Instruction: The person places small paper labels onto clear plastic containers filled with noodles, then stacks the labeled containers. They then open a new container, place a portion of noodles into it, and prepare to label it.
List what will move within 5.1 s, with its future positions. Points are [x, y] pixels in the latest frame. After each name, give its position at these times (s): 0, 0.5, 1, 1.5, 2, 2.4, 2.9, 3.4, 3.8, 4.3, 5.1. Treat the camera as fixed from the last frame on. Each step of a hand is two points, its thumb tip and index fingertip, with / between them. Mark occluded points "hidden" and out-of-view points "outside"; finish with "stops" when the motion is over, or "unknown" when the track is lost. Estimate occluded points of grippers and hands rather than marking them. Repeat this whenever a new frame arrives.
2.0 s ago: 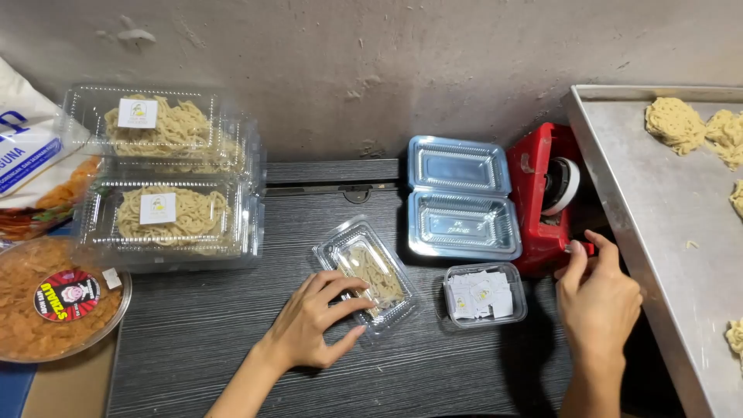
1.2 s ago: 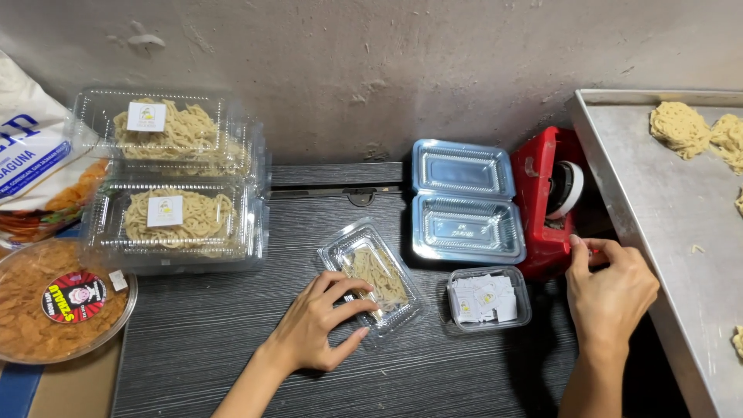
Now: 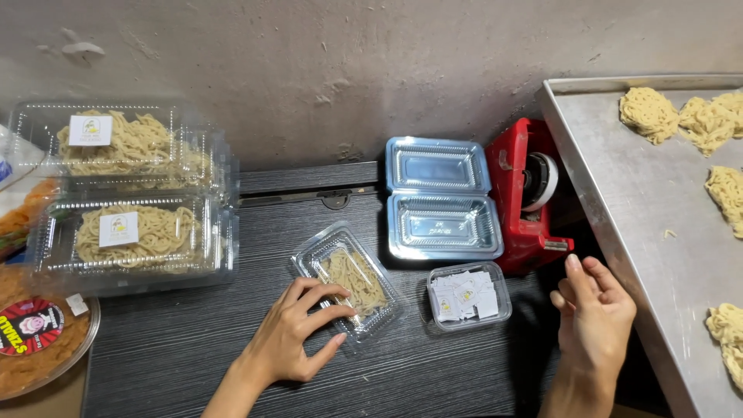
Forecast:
right hand: [570, 260]/[584, 260] [551, 220]/[550, 219] [522, 204]/[544, 226] [536, 206]/[539, 217] [548, 212]/[548, 210] [546, 210]/[550, 208] [553, 210]/[546, 205] [561, 216]/[571, 207] [555, 234]/[558, 220] [557, 234]/[587, 207] [562, 251]/[575, 260]

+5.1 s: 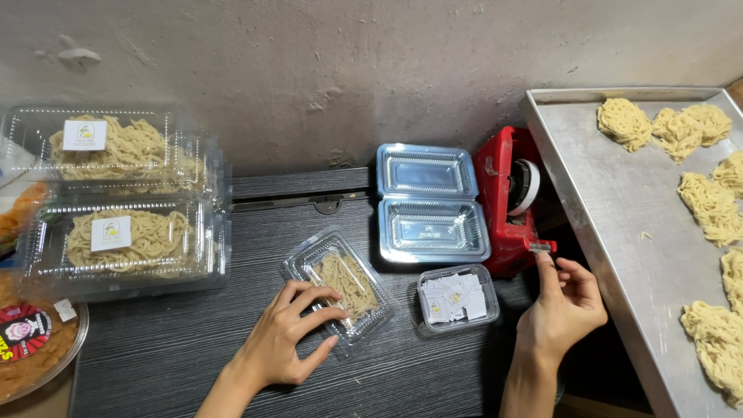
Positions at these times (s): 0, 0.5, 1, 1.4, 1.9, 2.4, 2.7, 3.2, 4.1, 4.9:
strip of clear tape: hidden hidden hidden hidden [531, 257] [529, 264] [531, 273] [380, 349] [374, 341] [375, 342]
right hand: [546, 252]/[558, 261] [544, 263]/[542, 260] [534, 256]/[528, 257] [535, 254]/[529, 259] [537, 254]/[533, 261] [540, 262]/[539, 266] [546, 268]/[540, 272] [389, 346]/[380, 352] [386, 338]/[373, 343] [385, 341]/[373, 350]

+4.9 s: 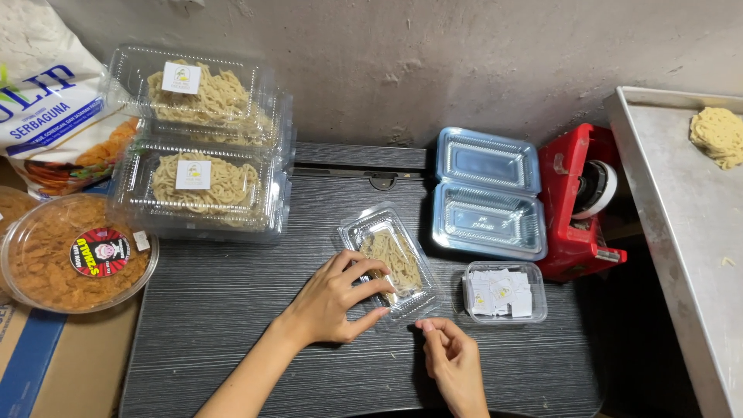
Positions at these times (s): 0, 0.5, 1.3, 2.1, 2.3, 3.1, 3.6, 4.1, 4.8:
clear plastic noodle container: [388, 264] [388, 264] [388, 264] [388, 264] [388, 264] [380, 257] [374, 265] [373, 267] [373, 292]
left hand: [385, 312]/[390, 293] [385, 312]/[390, 292] [384, 312]/[387, 290] [384, 310]/[387, 290] [384, 311]/[387, 289] [364, 272]/[362, 262] [352, 260]/[357, 245] [351, 261]/[359, 251] [358, 281]/[356, 279]
right hand: [426, 323]/[412, 329] [424, 320]/[411, 326] [415, 316]/[410, 338] [426, 323]/[413, 319] [426, 318]/[414, 319] [402, 356]/[413, 369] [492, 307]/[494, 293] [478, 308]/[488, 301] [469, 299]/[468, 287]

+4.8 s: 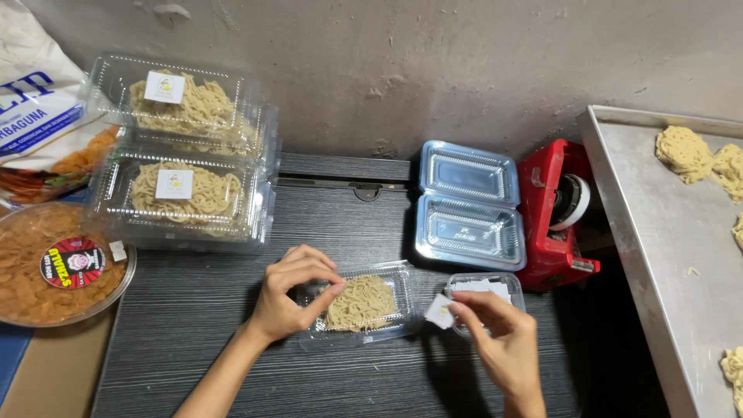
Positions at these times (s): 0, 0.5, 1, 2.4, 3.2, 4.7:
small white paper label: [440, 311] [355, 288] [358, 290] [363, 299] stops
left hand: [343, 291]/[341, 289] [344, 287]/[349, 288] [349, 292]/[350, 295] [346, 296]/[347, 285] [344, 309]/[350, 302] [350, 309]/[354, 296]
right hand: [452, 307]/[451, 296] [370, 291]/[368, 277] [369, 293]/[367, 276] [375, 301]/[382, 299] [499, 287]/[499, 289] [589, 251]/[589, 251]

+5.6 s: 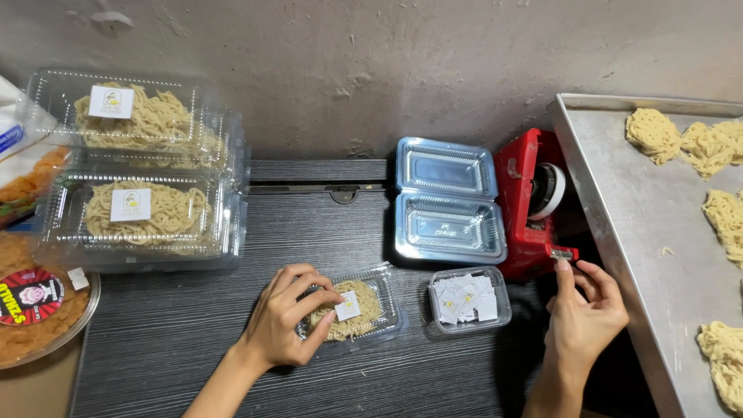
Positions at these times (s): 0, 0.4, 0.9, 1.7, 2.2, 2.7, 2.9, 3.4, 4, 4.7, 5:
small white paper label: [347, 305] [347, 305] [347, 305] [346, 306] [346, 307] [346, 306] [345, 306] [345, 305] [336, 292] [320, 287] [324, 292]
strip of clear tape: hidden hidden hidden hidden hidden [547, 262] [544, 268] [540, 285] [343, 291] [332, 284] [330, 293]
left hand: [332, 316]/[337, 304] [333, 316]/[338, 303] [333, 316]/[337, 303] [331, 318]/[336, 305] [333, 319]/[337, 305] [332, 318]/[337, 304] [331, 318]/[337, 305] [333, 319]/[336, 303] [328, 316]/[329, 284] [313, 284]/[315, 276] [318, 289]/[319, 280]
right hand: [565, 260]/[578, 264] [554, 265]/[551, 265] [553, 262]/[548, 262] [557, 260]/[556, 266] [551, 263]/[548, 263] [554, 261]/[552, 266] [553, 264]/[553, 272] [547, 286]/[543, 280] [337, 302]/[363, 228] [342, 293]/[336, 298] [337, 301]/[333, 306]

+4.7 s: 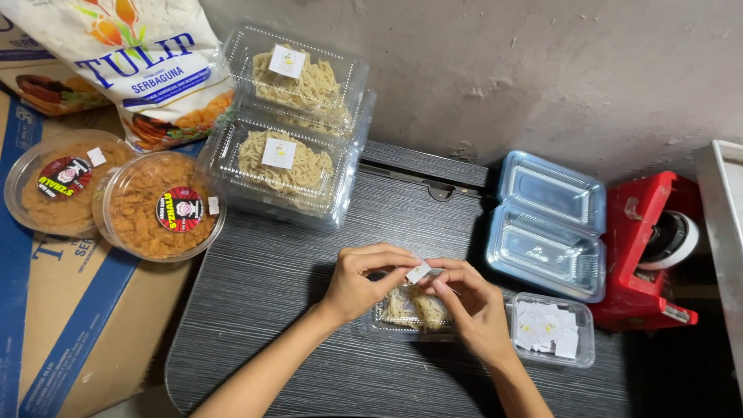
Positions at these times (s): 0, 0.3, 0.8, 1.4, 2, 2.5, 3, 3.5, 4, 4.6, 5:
small white paper label: [418, 273] [420, 279] [419, 286] [417, 291] [419, 288] [421, 285] [421, 290] [419, 290] [422, 285] [424, 284] [432, 293]
strip of clear tape: [431, 273] [426, 281] [425, 286] hidden hidden [429, 283] [429, 285] hidden hidden [436, 284] [669, 307]
left hand: [413, 268]/[419, 261] [418, 274]/[423, 266] [416, 279]/[424, 274] [418, 286]/[425, 281] [417, 287]/[426, 286] [416, 277]/[424, 273] [419, 282]/[425, 278] [419, 284]/[426, 280] [417, 277]/[424, 273] [423, 281]/[423, 277] [425, 294]/[434, 289]
right hand: [437, 285]/[429, 288] [428, 291]/[421, 295] [426, 293]/[418, 296] [424, 294]/[421, 295] [423, 296]/[427, 287] [432, 295]/[427, 297] [429, 295]/[426, 297] [429, 289]/[429, 283] [425, 304]/[437, 265] [438, 289]/[436, 287] [675, 315]/[678, 310]

